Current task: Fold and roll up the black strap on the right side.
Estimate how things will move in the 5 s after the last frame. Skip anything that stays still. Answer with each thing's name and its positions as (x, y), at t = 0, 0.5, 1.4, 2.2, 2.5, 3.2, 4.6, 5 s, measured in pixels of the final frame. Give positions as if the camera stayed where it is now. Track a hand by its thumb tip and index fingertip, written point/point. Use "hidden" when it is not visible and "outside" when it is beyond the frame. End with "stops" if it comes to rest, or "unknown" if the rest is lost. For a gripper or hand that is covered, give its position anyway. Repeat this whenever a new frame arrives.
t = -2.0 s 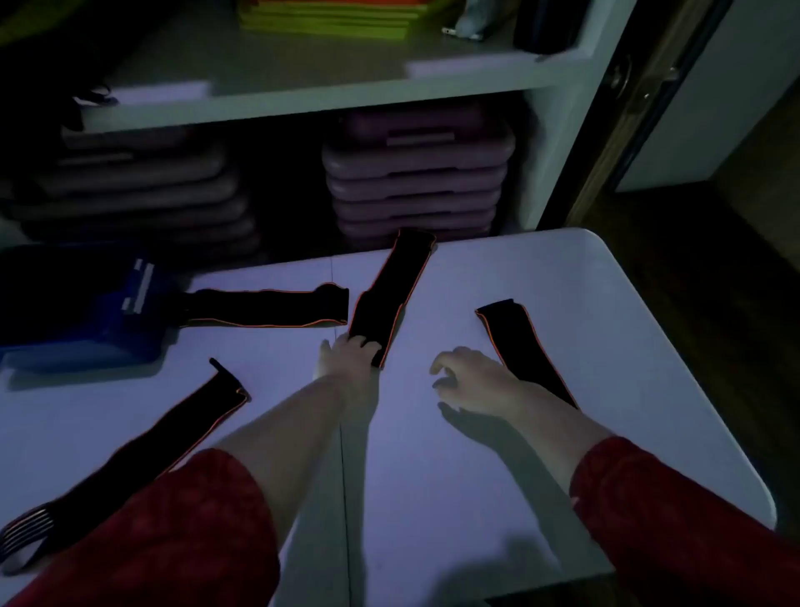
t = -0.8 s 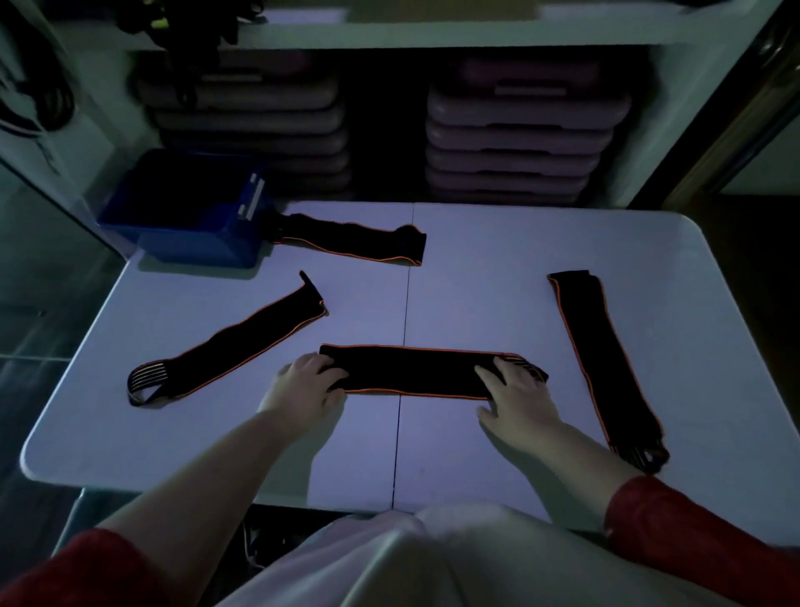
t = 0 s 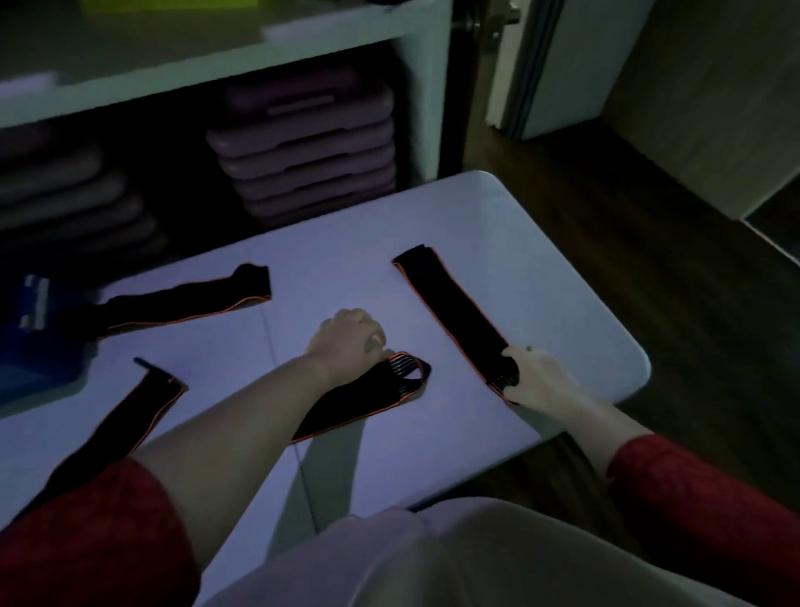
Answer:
black strap with orange edges: (344, 403) (344, 403) (344, 403) (344, 403) (344, 403) (329, 414) (383, 333) (388, 337)
black strap with orange edges: (458, 315) (479, 317) (504, 316) (282, 423) (283, 419) (286, 425) (359, 325) (371, 328)
left hand: (385, 348)/(382, 345) (405, 295)/(423, 267) (414, 323)/(418, 323) (197, 440)/(191, 443) (196, 436)/(186, 445) (203, 454)/(181, 433) (344, 358)/(333, 358) (366, 295)/(364, 299)
right hand: (505, 393)/(508, 356) (533, 376)/(533, 373) (592, 261)/(585, 270) (402, 368)/(404, 381) (414, 356)/(414, 367) (392, 383)/(400, 360) (397, 355)/(403, 353) (382, 299)/(389, 299)

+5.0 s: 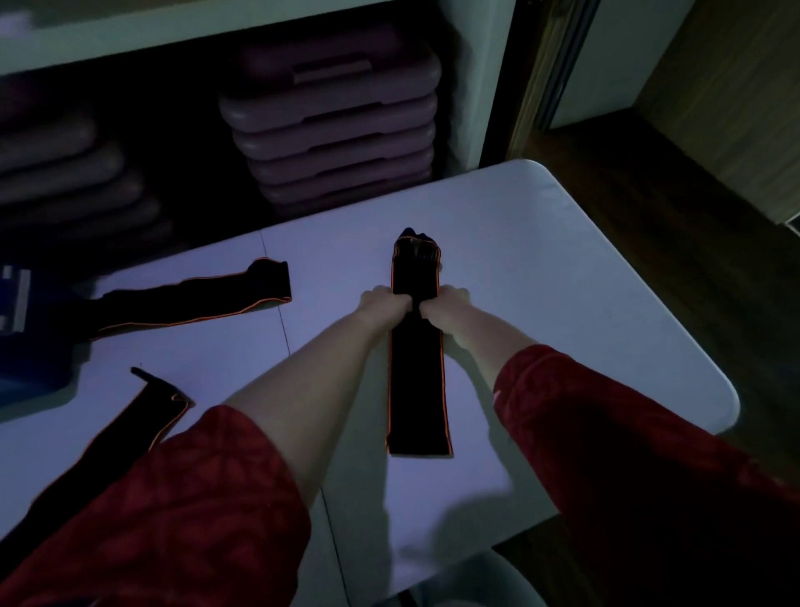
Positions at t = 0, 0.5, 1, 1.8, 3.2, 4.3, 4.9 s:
black strap with orange edges: (419, 344) (418, 341) (422, 341) (430, 343) (422, 326) (438, 318) (439, 307)
black strap with orange edges: (416, 344) (415, 341) (415, 349) (424, 348) (421, 324) (438, 313) (440, 302)
left hand: (409, 303)/(402, 305) (405, 405)/(401, 375) (408, 474)/(407, 432) (403, 446)/(412, 403) (412, 401)/(411, 365) (413, 363)/(426, 324) (429, 308)/(416, 292)
right hand: (425, 307)/(429, 306) (441, 401)/(432, 375) (433, 471)/(428, 432) (433, 429)/(436, 403) (445, 394)/(438, 364) (439, 356)/(443, 332) (453, 311)/(463, 299)

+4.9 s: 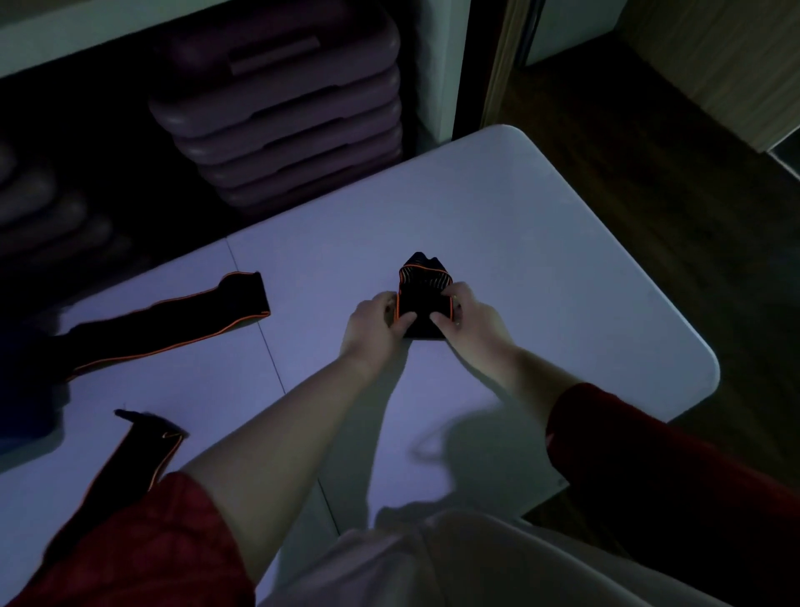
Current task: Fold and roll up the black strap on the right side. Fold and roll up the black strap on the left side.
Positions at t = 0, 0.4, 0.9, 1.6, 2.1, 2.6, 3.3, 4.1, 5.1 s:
black strap with orange edges: (424, 303) (427, 303) (364, 359) outside outside outside stops
black strap with orange edges: (424, 303) (427, 303) (364, 359) outside outside outside stops
black strap with orange edges: (110, 494) (110, 494) (110, 494) (110, 494) (110, 494) (110, 494) (292, 443) (284, 460) (284, 460)
black strap with orange edges: (160, 327) (160, 327) (160, 327) (160, 327) (160, 327) (160, 327) (160, 327) (160, 326) (209, 383)
left hand: (412, 313)/(398, 295) (415, 332)/(421, 294) (356, 349)/(347, 341) outside outside outside (182, 534)/(178, 485) (147, 378)/(118, 332) (167, 465)/(151, 434)
right hand: (437, 313)/(446, 297) (443, 334)/(443, 294) (372, 352)/(369, 340) outside outside (20, 512)/(28, 484) (360, 425)/(348, 395) (249, 338)/(222, 282) (288, 334)/(259, 317)

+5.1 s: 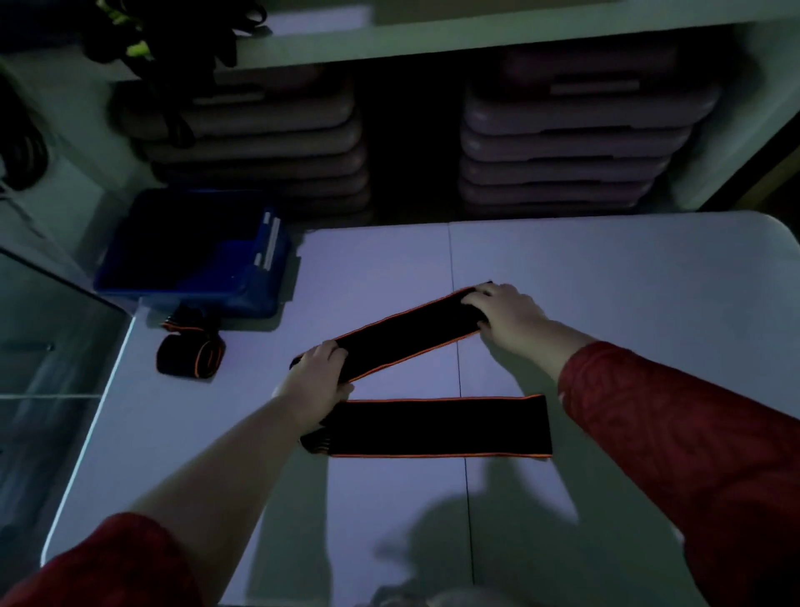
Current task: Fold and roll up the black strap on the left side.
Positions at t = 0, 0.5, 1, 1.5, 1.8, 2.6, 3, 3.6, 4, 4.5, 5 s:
black strap with orange edges: (431, 427) (431, 427) (431, 427) (431, 427) (431, 427) (433, 443) (448, 397) (450, 346) (439, 347) (437, 358) (438, 363)
black strap with orange edges: (402, 335) (417, 356) (420, 362) (417, 413) (419, 418) (430, 438) (449, 392) (454, 351) (441, 363) (442, 384) (442, 389)
left hand: (352, 385)/(345, 354) (322, 367)/(328, 359) (323, 360)/(319, 367) (318, 408)/(311, 413) (322, 412)/(314, 422) (337, 447)/(317, 437) (364, 359)/(350, 343) (444, 304)/(444, 266) (432, 439)/(432, 392) (424, 471)/(427, 440) (440, 456)/(418, 425)
right hand: (484, 325)/(463, 299) (517, 358)/(493, 333) (545, 329)/(526, 316) (511, 390)/(520, 367) (520, 398)/(523, 379) (525, 432)/(540, 421) (541, 411)/(551, 409) (478, 421)/(478, 420) (469, 446)/(479, 412) (483, 471)/(469, 474) (475, 432)/(482, 445)

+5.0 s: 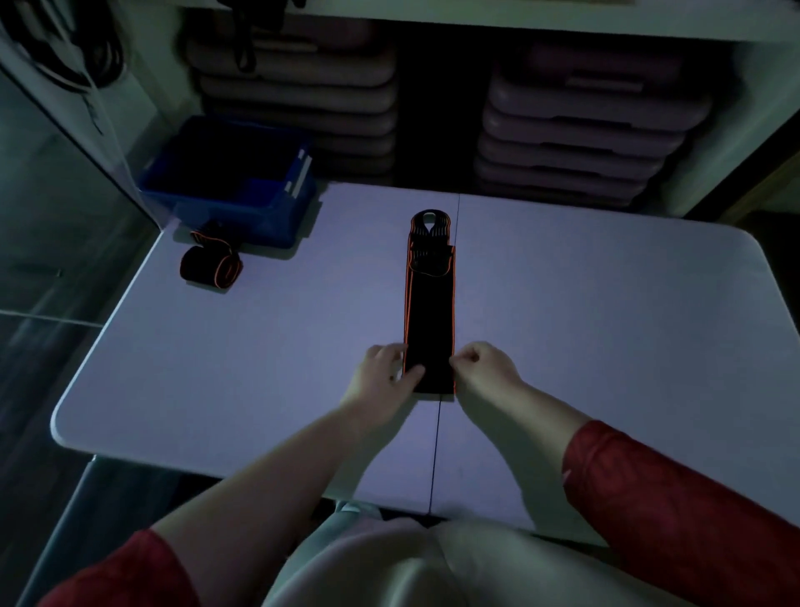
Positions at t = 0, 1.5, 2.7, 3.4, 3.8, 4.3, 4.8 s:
black strap with orange edges: (430, 304) (425, 283) (422, 304) (411, 302) (406, 297) (407, 281) (410, 267)
black strap with orange edges: (431, 315) (429, 299) (426, 307) (420, 306) (415, 302) (413, 292) (416, 284)
left hand: (420, 370)/(405, 347) (421, 331)/(425, 300) (405, 375)/(407, 355) (405, 360)/(407, 352) (401, 370)/(404, 344) (408, 332)/(404, 338) (404, 314)/(401, 297)
right hand: (454, 360)/(458, 372) (453, 257)/(452, 241) (435, 373)/(433, 363) (429, 368)/(433, 355) (430, 361)/(434, 335) (441, 334)/(439, 325) (430, 336)/(433, 297)

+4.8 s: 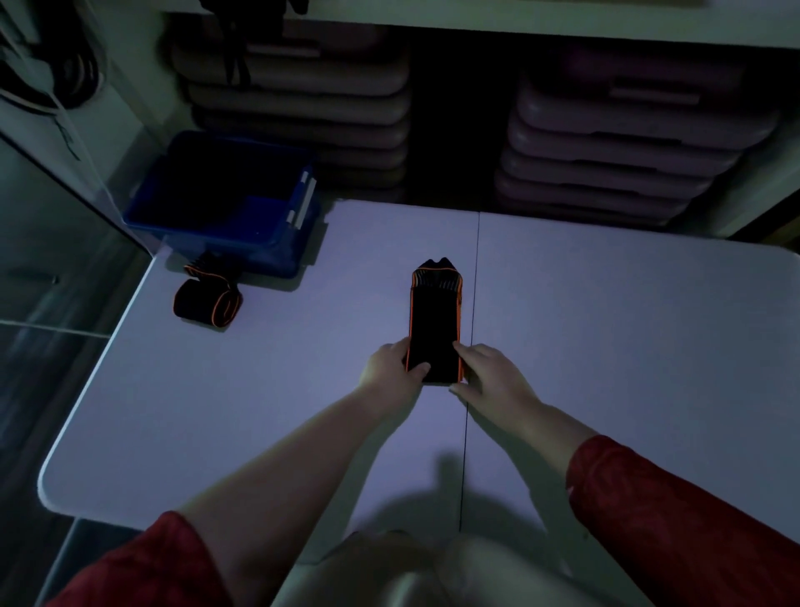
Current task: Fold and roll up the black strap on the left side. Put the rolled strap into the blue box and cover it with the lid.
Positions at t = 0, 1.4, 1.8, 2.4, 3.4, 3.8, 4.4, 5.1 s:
black strap with orange edges: (208, 300) (208, 300) (208, 300) (208, 300) (208, 300) (208, 300) (208, 300) (149, 330)
black strap with orange edges: (208, 300) (208, 300) (208, 300) (208, 300) (208, 300) (208, 300) (208, 300) (149, 330)
black strap with orange edges: (435, 325) (430, 311) (408, 351) (282, 337) (214, 212) (219, 235) (222, 236) (198, 236)
black strap with orange edges: (435, 325) (430, 311) (408, 351) (282, 337) (214, 212) (219, 235) (222, 236) (198, 236)
blue plastic box: (225, 204) (225, 204) (225, 204) (225, 204) (223, 230) (234, 239) (246, 239) (252, 244)
left hand: (423, 361)/(419, 338) (428, 323)/(419, 306) (399, 339)/(388, 329) (254, 332)/(251, 317) (192, 262)/(203, 262) (154, 242)/(158, 234) (151, 220)/(157, 204) (154, 237)/(157, 224)
right hand: (452, 385)/(455, 338) (443, 309)/(450, 314) (412, 343)/(415, 335) (286, 347)/(290, 316) (210, 229)/(226, 191) (221, 248)/(220, 220) (216, 247)/(217, 237) (142, 341)/(146, 325)

